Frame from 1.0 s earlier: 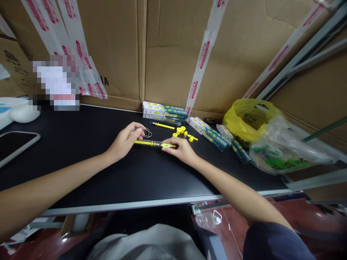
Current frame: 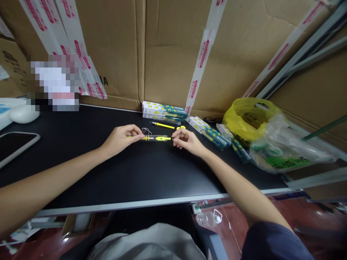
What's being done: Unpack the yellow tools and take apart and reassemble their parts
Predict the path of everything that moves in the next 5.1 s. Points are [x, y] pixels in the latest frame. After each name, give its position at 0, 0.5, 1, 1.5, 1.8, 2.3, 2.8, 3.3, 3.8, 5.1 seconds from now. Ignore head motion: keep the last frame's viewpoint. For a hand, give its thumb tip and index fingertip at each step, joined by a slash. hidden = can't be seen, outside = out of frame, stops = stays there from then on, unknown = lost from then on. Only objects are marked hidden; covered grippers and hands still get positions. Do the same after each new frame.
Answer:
yellow plunger rod with metal tip: [141, 137] [141, 139] [142, 141] [141, 141] [144, 143] [145, 143] stops
clear plastic tube: [159, 138] [159, 140] [159, 143] [160, 143] [162, 141] [162, 141] [164, 140] [165, 139] [168, 137] [163, 119]
short flat yellow tool head: [163, 139] [164, 140] [165, 143] [165, 144] [168, 141] [170, 140] [171, 139] [172, 138] [174, 136] [167, 147]
left hand: [144, 136]/[141, 137] [145, 137]/[142, 138] [146, 139]/[143, 140] [147, 139]/[144, 140] [148, 143]/[149, 141] [147, 144]/[152, 141] [147, 144]/[148, 143] [148, 146]/[149, 144] [151, 148]/[150, 143] [147, 143]/[147, 147]
right hand: [173, 140]/[174, 137] [183, 133]/[184, 132] [180, 138]/[178, 137] [166, 149]/[164, 142] [168, 144]/[167, 141] [170, 143]/[169, 140] [171, 142]/[170, 139] [173, 141]/[173, 136] [171, 140]/[170, 133] [167, 120]/[165, 117]

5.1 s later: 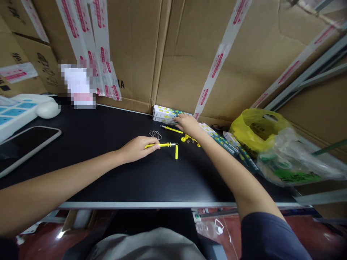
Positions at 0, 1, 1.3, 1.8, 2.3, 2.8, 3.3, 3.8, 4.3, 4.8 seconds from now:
short flat yellow tool head: [177, 152] [174, 148] [174, 145] [176, 145] [175, 146] [174, 144] [176, 146] [176, 148] stops
left hand: [159, 147]/[157, 150] [159, 145]/[158, 149] [159, 141]/[158, 146] [159, 142]/[158, 146] [168, 148]/[169, 145] [165, 145]/[166, 144] [165, 147]/[166, 148] [168, 153]/[168, 155] [168, 152]/[169, 153] [169, 152]/[170, 152]
right hand: [176, 125]/[174, 121] [176, 128]/[174, 133] [175, 152]/[175, 143] [173, 148]/[173, 150] [173, 150]/[173, 156] [177, 145]/[179, 154] [176, 149]/[174, 148] [176, 148]/[175, 151] [176, 149]/[175, 157] [177, 148]/[175, 154]

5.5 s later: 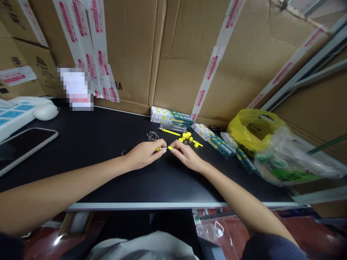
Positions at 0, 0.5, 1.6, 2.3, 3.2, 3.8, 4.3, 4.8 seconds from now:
yellow plunger rod with metal tip: [157, 149] [157, 151] hidden [158, 151] [160, 154] [169, 147] [174, 141] [174, 144]
short flat yellow tool head: [171, 148] [170, 152] [181, 146] [195, 129] hidden hidden hidden hidden
right hand: [171, 149]/[171, 152] [170, 150]/[171, 159] [178, 140]/[183, 151] [196, 132]/[197, 133] [178, 143]/[177, 146] [176, 147]/[177, 144] [184, 136]/[185, 138] [183, 138]/[184, 140]

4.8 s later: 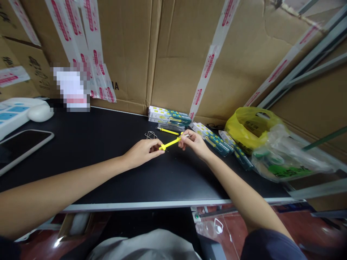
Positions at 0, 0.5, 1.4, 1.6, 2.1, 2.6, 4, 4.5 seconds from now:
yellow plunger rod with metal tip: [172, 143] [169, 144] [159, 146] [152, 153] [154, 156] [152, 151] [158, 153] [158, 149]
bent metal wire ring: hidden [152, 137] hidden hidden [166, 150] [166, 151] hidden [165, 151]
left hand: [164, 152]/[162, 151] [161, 142]/[157, 135] [161, 140]/[162, 147] [162, 142]/[160, 151] [164, 146]/[160, 157] [161, 149]/[157, 153] [165, 159]/[157, 155] [161, 151]/[156, 152]
right hand: [181, 137]/[182, 139] [173, 148]/[179, 148] [162, 159]/[167, 157] [168, 152]/[167, 145] [166, 155]/[166, 156] [167, 156]/[169, 157] [163, 160]/[167, 161] [164, 152]/[167, 161]

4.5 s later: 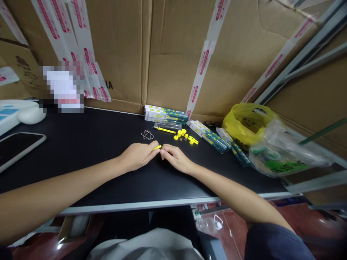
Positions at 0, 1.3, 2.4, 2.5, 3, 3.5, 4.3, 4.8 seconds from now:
yellow plunger rod with metal tip: [155, 149] [156, 148] [159, 147] [160, 147] [159, 150] [158, 150] [164, 156] [152, 150]
bent metal wire ring: [162, 150] [162, 142] [163, 142] [163, 142] [165, 151] [165, 153] [169, 159] [169, 147]
left hand: [158, 151]/[153, 151] [157, 150]/[159, 148] [157, 151]/[158, 148] [158, 151]/[158, 148] [157, 152]/[158, 152] [159, 151]/[156, 154] [161, 158]/[160, 160] [160, 149]/[156, 152]
right hand: [161, 151]/[164, 160] [162, 149]/[166, 155] [164, 148]/[170, 154] [164, 147]/[170, 154] [166, 144]/[166, 151] [165, 150]/[166, 154] [165, 152]/[170, 155] [168, 140]/[170, 147]

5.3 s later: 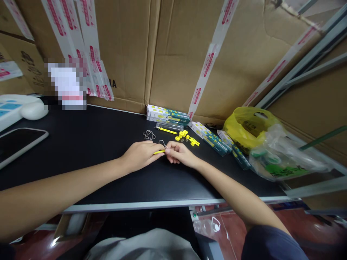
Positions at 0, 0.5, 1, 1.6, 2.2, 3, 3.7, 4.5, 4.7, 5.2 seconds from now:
yellow plunger rod with metal tip: [156, 153] [164, 150] [161, 149] [158, 153] [158, 149] [161, 149] [158, 143] [148, 140] [148, 141] [152, 150]
bent metal wire ring: [163, 144] [164, 143] [169, 141] [166, 149] [165, 145] [165, 144] [163, 147] [151, 132] [150, 132] hidden
left hand: [161, 154]/[162, 152] [160, 151]/[164, 148] [158, 149]/[161, 147] [159, 154]/[164, 143] [160, 150]/[162, 141] [158, 151]/[154, 152] [150, 141]/[146, 142] [151, 141]/[147, 140] [150, 142]/[149, 139] [158, 151]/[159, 145]
right hand: [165, 150]/[168, 154] [165, 149]/[169, 151] [167, 145]/[170, 154] [163, 155]/[169, 162] [163, 150]/[166, 161] [161, 150]/[167, 162] [160, 154]/[167, 166] [151, 136]/[158, 141] [150, 135]/[158, 139] [161, 154]/[161, 151]

